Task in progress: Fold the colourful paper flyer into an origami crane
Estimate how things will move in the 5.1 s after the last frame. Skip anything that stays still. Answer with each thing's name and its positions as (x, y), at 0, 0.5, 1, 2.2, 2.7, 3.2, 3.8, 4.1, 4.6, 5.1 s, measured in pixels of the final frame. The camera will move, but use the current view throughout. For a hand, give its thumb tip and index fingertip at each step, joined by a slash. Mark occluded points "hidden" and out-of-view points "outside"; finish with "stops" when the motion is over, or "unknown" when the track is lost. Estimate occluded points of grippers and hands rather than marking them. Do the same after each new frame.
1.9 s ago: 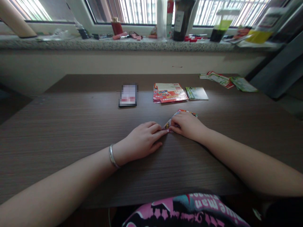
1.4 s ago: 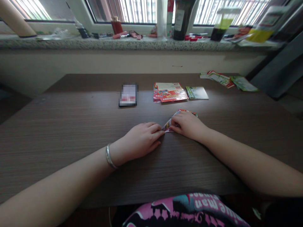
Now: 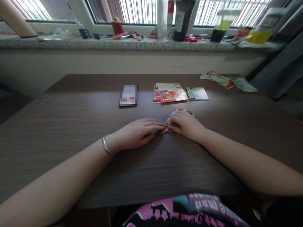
colourful folded paper flyer: (172, 119) (170, 115) (170, 116) (169, 119) (170, 119) (170, 119) (169, 119) (167, 118) (162, 123) (162, 124)
left hand: (153, 135)/(165, 131) (156, 140)/(167, 131) (155, 142)/(164, 135) (153, 141)/(161, 140) (152, 140)/(159, 141) (152, 141)/(159, 141) (153, 140)/(158, 142) (154, 142)/(161, 141) (157, 139)/(160, 120) (156, 137)/(161, 122)
right hand: (169, 128)/(171, 127) (170, 131)/(165, 131) (172, 132)/(165, 131) (183, 126)/(175, 127) (188, 124)/(181, 126) (191, 122)/(186, 123) (187, 111)/(183, 112) (178, 118)/(174, 116) (175, 122)/(166, 117) (176, 117)/(170, 116)

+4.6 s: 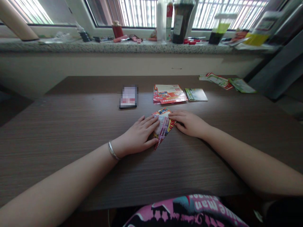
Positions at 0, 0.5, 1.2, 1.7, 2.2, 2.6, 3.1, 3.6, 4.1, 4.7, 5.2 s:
left hand: (158, 141)/(161, 122) (157, 138)/(162, 124) (157, 135)/(159, 121) (157, 134)/(155, 114) (149, 120)/(153, 109) (153, 128)/(156, 128) (154, 133)/(156, 132) (156, 133)/(158, 127) (157, 137)/(166, 131) (160, 141)/(168, 134) (162, 140)/(167, 134)
right hand: (176, 124)/(167, 119) (177, 119)/(171, 118) (171, 133)/(170, 128) (172, 133)/(164, 125) (175, 128)/(168, 123) (176, 126)/(169, 121) (175, 125)/(171, 126) (178, 126)/(171, 124) (174, 127)/(169, 125) (174, 128)/(170, 127) (172, 125)/(170, 125)

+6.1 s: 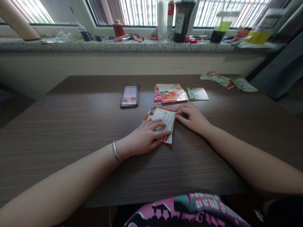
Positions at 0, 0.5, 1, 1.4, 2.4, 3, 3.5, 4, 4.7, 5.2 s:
left hand: (163, 140)/(171, 134) (164, 142)/(172, 134) (164, 142)/(168, 130) (164, 142)/(170, 130) (164, 142)/(171, 133) (164, 142)/(172, 132) (164, 143)/(171, 131) (165, 146)/(167, 124) (166, 146)/(165, 112) (165, 141)/(167, 122)
right hand: (176, 117)/(175, 117) (177, 115)/(176, 116) (177, 120)/(175, 121) (172, 124)/(169, 124) (173, 123)/(171, 123) (176, 115)/(175, 116) (175, 115)/(179, 112) (175, 115)/(180, 116) (172, 118)/(177, 117) (176, 117)/(178, 117)

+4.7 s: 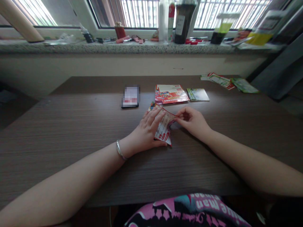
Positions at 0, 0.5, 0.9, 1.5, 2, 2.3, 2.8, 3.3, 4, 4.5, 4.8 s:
left hand: (167, 146)/(166, 113) (166, 141)/(168, 123) (165, 137)/(168, 126) (163, 133)/(164, 119) (160, 129)/(169, 117) (161, 132)/(169, 114) (162, 132)/(166, 114) (162, 127)/(162, 123) (165, 130)/(165, 119) (161, 126)/(159, 125) (162, 129)/(158, 127)
right hand: (173, 119)/(177, 117) (177, 118)/(179, 118) (177, 116)/(180, 115) (175, 121)/(178, 121) (175, 116)/(180, 116) (172, 120)/(177, 119) (170, 131)/(172, 129) (169, 131)/(168, 127) (169, 126)/(167, 123) (172, 124)/(168, 121) (171, 128)/(170, 127)

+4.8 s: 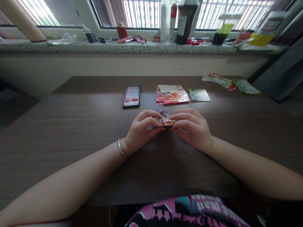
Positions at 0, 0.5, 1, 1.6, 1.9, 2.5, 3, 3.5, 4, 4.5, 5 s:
left hand: (164, 129)/(160, 127) (166, 131)/(162, 128) (165, 130)/(165, 121) (163, 128)/(161, 126) (163, 128)/(161, 126) stops
right hand: (173, 129)/(172, 128) (174, 125)/(173, 124) (175, 125)/(175, 127) (176, 124)/(176, 126) (175, 124)/(176, 124) (174, 123)/(173, 117) (174, 123)/(173, 120) (175, 122)/(174, 121) (174, 123)/(173, 121) (174, 123)/(172, 123) (173, 123)/(173, 121)

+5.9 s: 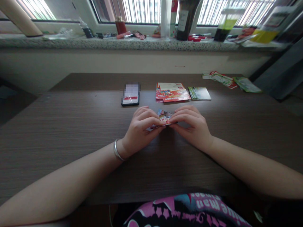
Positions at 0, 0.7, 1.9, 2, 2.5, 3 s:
right hand: (171, 125)/(170, 124) (173, 123)/(173, 124) (170, 128)/(169, 128) (170, 128)/(169, 127) (169, 130)/(168, 130) (170, 129)/(170, 130)

